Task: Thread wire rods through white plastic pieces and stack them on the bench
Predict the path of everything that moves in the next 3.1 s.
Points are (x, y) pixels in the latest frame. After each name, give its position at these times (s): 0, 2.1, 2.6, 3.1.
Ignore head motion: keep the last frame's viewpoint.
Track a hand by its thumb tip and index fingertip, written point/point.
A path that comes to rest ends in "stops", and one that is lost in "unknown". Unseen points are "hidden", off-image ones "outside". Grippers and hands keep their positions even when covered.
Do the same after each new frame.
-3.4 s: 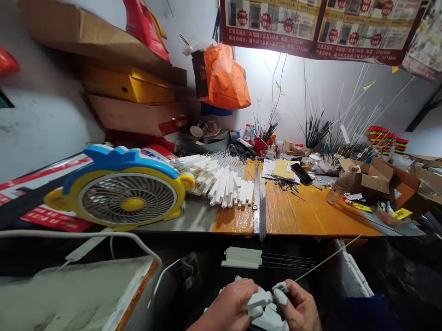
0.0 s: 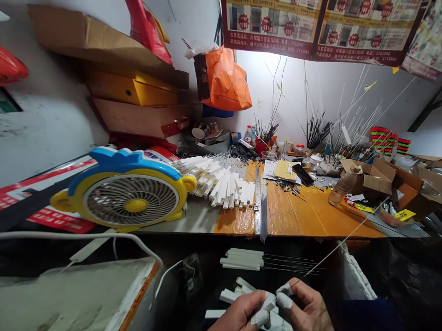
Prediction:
bunch of white plastic pieces: (269, 311) hidden (265, 315) (281, 321)
thin wire rod: (335, 250) (260, 279) (267, 271) (296, 261)
left hand: (269, 314)/(271, 317) (268, 264)/(268, 272) (267, 264)/(273, 259) (291, 282)/(293, 281)

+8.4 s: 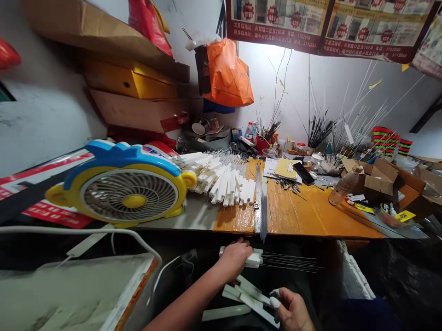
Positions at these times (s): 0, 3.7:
bunch of white plastic pieces: (250, 258) (256, 295)
left hand: (242, 259)/(248, 260) (268, 303)/(256, 311)
right hand: (269, 299)/(269, 306) (284, 280)/(285, 293)

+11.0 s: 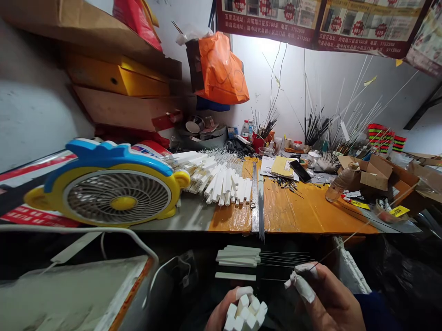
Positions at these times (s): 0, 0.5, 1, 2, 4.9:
thin wire rod: hidden (336, 248) (330, 252) hidden (315, 254)

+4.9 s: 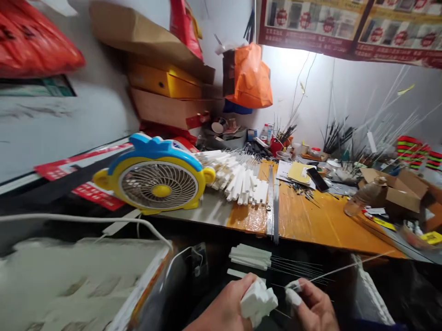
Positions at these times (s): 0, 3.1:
thin wire rod: (338, 269) (344, 261)
right hand: (288, 290)/(289, 302) (293, 293)/(298, 309)

